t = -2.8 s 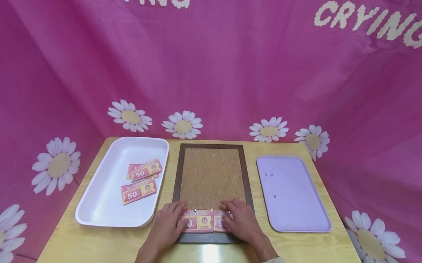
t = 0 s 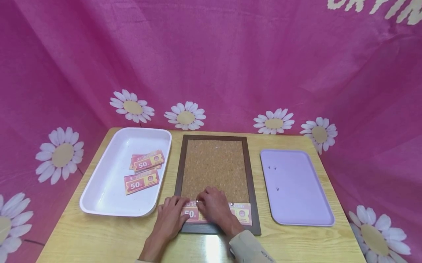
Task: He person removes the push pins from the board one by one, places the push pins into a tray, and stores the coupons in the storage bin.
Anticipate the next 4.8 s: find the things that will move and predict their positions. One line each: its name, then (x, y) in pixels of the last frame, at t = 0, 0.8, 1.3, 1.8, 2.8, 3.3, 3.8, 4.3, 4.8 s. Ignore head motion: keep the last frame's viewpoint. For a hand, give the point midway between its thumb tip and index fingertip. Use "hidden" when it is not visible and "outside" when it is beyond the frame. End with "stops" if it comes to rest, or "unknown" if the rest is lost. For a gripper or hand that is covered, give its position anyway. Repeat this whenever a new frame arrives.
pink and yellow coupon: (197, 212) (197, 212) (197, 212) (197, 212) (197, 212) (198, 211) (198, 211) (196, 210) (192, 204)
left hand: (193, 203) (193, 204) (193, 204) (194, 204) (193, 203) (193, 203) (193, 202) (191, 201) (185, 196)
right hand: (201, 198) (200, 198) (200, 198) (201, 198) (201, 198) (202, 196) (204, 196) (207, 196) (212, 194)

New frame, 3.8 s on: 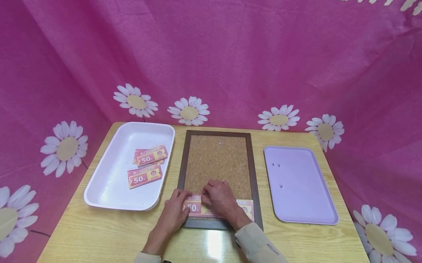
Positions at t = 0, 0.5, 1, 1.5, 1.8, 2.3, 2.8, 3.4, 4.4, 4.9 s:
pink and yellow coupon: (200, 206) (199, 205) (194, 200) (187, 192) (182, 189) (171, 182) (156, 177) (146, 176) (137, 177) (137, 178)
left hand: (195, 197) (194, 196) (188, 192) (181, 186) (177, 184) (166, 179) (151, 176) (141, 176) (135, 178) (136, 180)
right hand: (206, 192) (209, 191) (215, 190) (222, 186) (226, 185) (233, 185) (240, 186) (252, 188) (271, 194) (278, 197)

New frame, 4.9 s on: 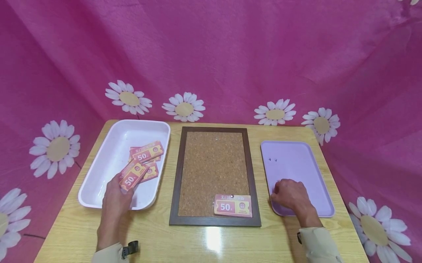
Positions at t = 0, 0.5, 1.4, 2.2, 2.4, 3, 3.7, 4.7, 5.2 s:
left hand: (132, 179) (135, 181) (145, 182) (164, 184) (170, 186) (190, 194) (197, 198) (212, 199) (219, 200)
right hand: (275, 192) (279, 193) (278, 196) (262, 197) (258, 198) (250, 197) (246, 196) (239, 196) (237, 196)

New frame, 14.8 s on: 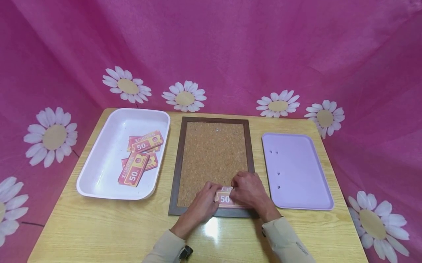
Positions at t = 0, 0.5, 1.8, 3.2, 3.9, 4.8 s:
pink and yellow coupon: (232, 197) (233, 198) (231, 196) (204, 180) (182, 166) (137, 158)
left hand: (223, 191) (223, 191) (221, 190) (201, 176) (178, 165) (133, 162)
right hand: (235, 187) (234, 186) (241, 187) (256, 189) (262, 186) (280, 186)

